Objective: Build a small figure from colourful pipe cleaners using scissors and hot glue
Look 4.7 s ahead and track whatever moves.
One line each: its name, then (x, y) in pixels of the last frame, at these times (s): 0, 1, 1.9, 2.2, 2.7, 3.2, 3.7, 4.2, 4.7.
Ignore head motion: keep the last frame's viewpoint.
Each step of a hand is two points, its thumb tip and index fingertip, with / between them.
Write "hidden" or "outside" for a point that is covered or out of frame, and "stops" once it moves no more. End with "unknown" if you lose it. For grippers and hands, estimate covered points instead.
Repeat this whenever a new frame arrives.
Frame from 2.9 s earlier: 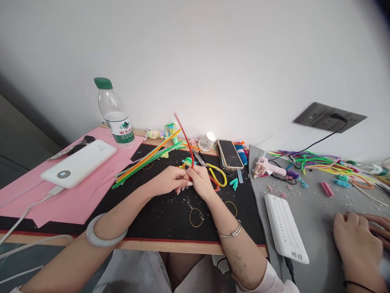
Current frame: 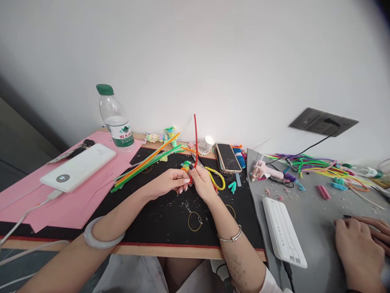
long red pipe cleaner: (197, 142) (189, 138) (187, 137) (187, 138) (193, 150) (199, 162) stops
scissors with red and yellow handles: (208, 173) (208, 171) (196, 177) (196, 177) (197, 175) (208, 167) (207, 168) stops
left hand: (192, 180)/(187, 186) (181, 162)/(180, 165) (178, 161)/(178, 164) (179, 161)/(178, 165) (180, 162)/(178, 168) (182, 161)/(180, 166) (186, 167)/(184, 172) (191, 179)/(187, 186) (185, 168)/(183, 176)
right hand: (191, 166)/(192, 178) (205, 178)/(213, 181) (193, 185)/(202, 183) (193, 185)/(204, 185) (196, 180)/(202, 186) (209, 174)/(212, 172) (208, 170)/(207, 166) (190, 180)/(188, 182) (200, 173)/(198, 178)

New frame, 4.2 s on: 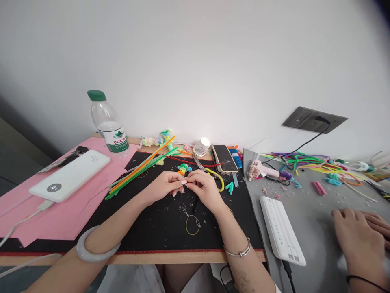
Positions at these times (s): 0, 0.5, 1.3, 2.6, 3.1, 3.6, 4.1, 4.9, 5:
pink hot glue gun: (261, 170) (261, 170) (261, 170) hidden (262, 149) (214, 166) (205, 171) stops
multicoloured pipe cleaner figure: (183, 171) (183, 171) (180, 172) (176, 166) (174, 165) (176, 162) (178, 165) stops
left hand: (187, 182)/(184, 189) (180, 171)/(179, 179) (182, 180)/(177, 173) (181, 174)/(175, 169) (180, 172)/(173, 167) (178, 171)/(170, 162) (174, 170)/(173, 162) stops
right hand: (186, 183)/(185, 185) (196, 175)/(194, 181) (195, 180)/(190, 180) unknown

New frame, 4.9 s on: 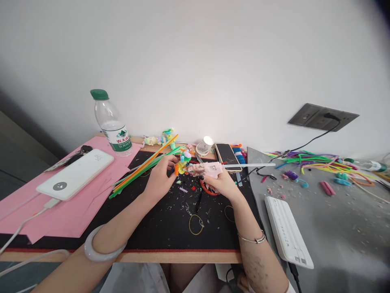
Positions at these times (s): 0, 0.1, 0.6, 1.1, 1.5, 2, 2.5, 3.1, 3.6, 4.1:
pink hot glue gun: (209, 169) (209, 169) (209, 169) (208, 169) (209, 169) (209, 170) (208, 167) (246, 154) (258, 161) (257, 166)
multicoloured pipe cleaner figure: (183, 164) (183, 163) (183, 164) (183, 164) (183, 164) (183, 164) (178, 160) (180, 162) (179, 161) (175, 157)
left hand: (177, 170)/(178, 162) (178, 170)/(178, 162) (178, 170)/(177, 161) (177, 170)/(177, 162) (178, 170)/(178, 161) (175, 170)/(177, 161) (176, 167)/(172, 160) (183, 170)/(174, 161) (181, 168)/(173, 160) (174, 163)/(166, 155)
right hand: (202, 177)/(202, 175) (202, 177)/(202, 174) (203, 177)/(207, 180) (203, 177)/(208, 183) (203, 177)/(205, 178) (203, 177)/(200, 173) (205, 172)/(201, 168) (241, 159)/(243, 160) (260, 169)/(264, 161) (246, 161)/(242, 156)

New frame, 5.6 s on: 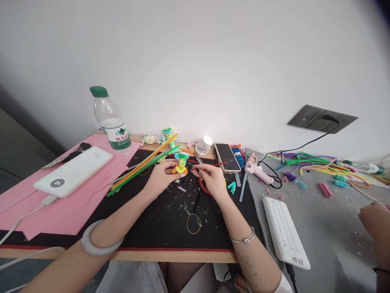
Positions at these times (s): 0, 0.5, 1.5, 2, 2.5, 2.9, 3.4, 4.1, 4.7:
multicoloured pipe cleaner figure: (181, 164) (182, 165) (187, 169) stops
left hand: (186, 174)/(182, 166) (185, 175)/(181, 167) (186, 177)/(186, 172) (186, 177)/(186, 172) (185, 177)/(186, 172) (185, 178)/(186, 172) (185, 178)/(187, 173) (187, 178)/(186, 173) (187, 176)/(185, 170)
right hand: (198, 170)/(194, 168) (199, 169)/(197, 168) (192, 173)/(188, 174) (190, 174)/(187, 176) (192, 174)/(188, 175) (191, 175)/(188, 174) (192, 174)/(188, 175) (191, 174)/(188, 175) (198, 168)/(193, 166)

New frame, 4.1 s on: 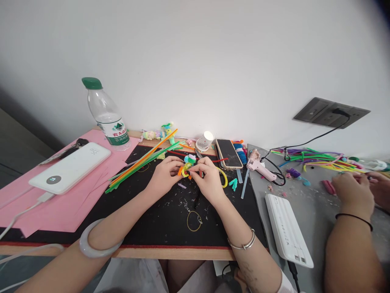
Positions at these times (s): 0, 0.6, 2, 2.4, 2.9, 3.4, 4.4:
multicoloured pipe cleaner figure: (188, 166) (186, 164) (177, 158) (179, 161) (181, 161) (178, 157) (164, 146)
left hand: (186, 174)/(186, 169) (186, 173)/(185, 167) (184, 163)/(179, 159) (185, 166)/(182, 162) (186, 168)/(184, 162) (182, 165)/(179, 156) (168, 154)/(164, 147)
right hand: (191, 171)/(188, 172) (199, 165)/(193, 162) (196, 166)/(195, 167) (187, 175)/(186, 172) (189, 173)/(186, 173) (194, 167)/(192, 166) (197, 168)/(194, 170)

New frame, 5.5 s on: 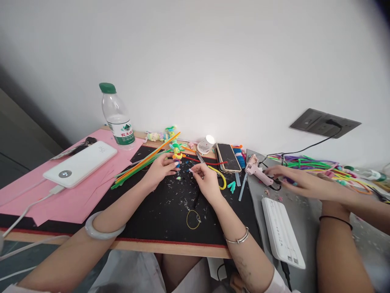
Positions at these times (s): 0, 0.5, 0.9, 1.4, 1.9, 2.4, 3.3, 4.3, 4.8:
multicoloured pipe cleaner figure: (177, 155) (182, 163) (181, 163) (181, 161) (177, 157) stops
short lilac pipe cleaner piece: (191, 170) (194, 167) (197, 165) (198, 164) (198, 165) (199, 165) (185, 173) (176, 162) (177, 161)
left hand: (180, 162)/(177, 156) (179, 170)/(178, 164) (175, 168)/(176, 163) (175, 169)/(175, 163) (177, 167)/(174, 164) (173, 167)/(170, 155) (185, 172)/(182, 179) (176, 159)/(175, 165) (179, 160)/(178, 164)
right hand: (194, 172)/(191, 171) (199, 169)/(195, 168) (201, 168)/(197, 167) (201, 168)/(200, 165) (200, 168)/(199, 166) (200, 168)/(199, 166) (190, 175)/(187, 173) (213, 179)/(212, 169) (213, 181)/(212, 172)

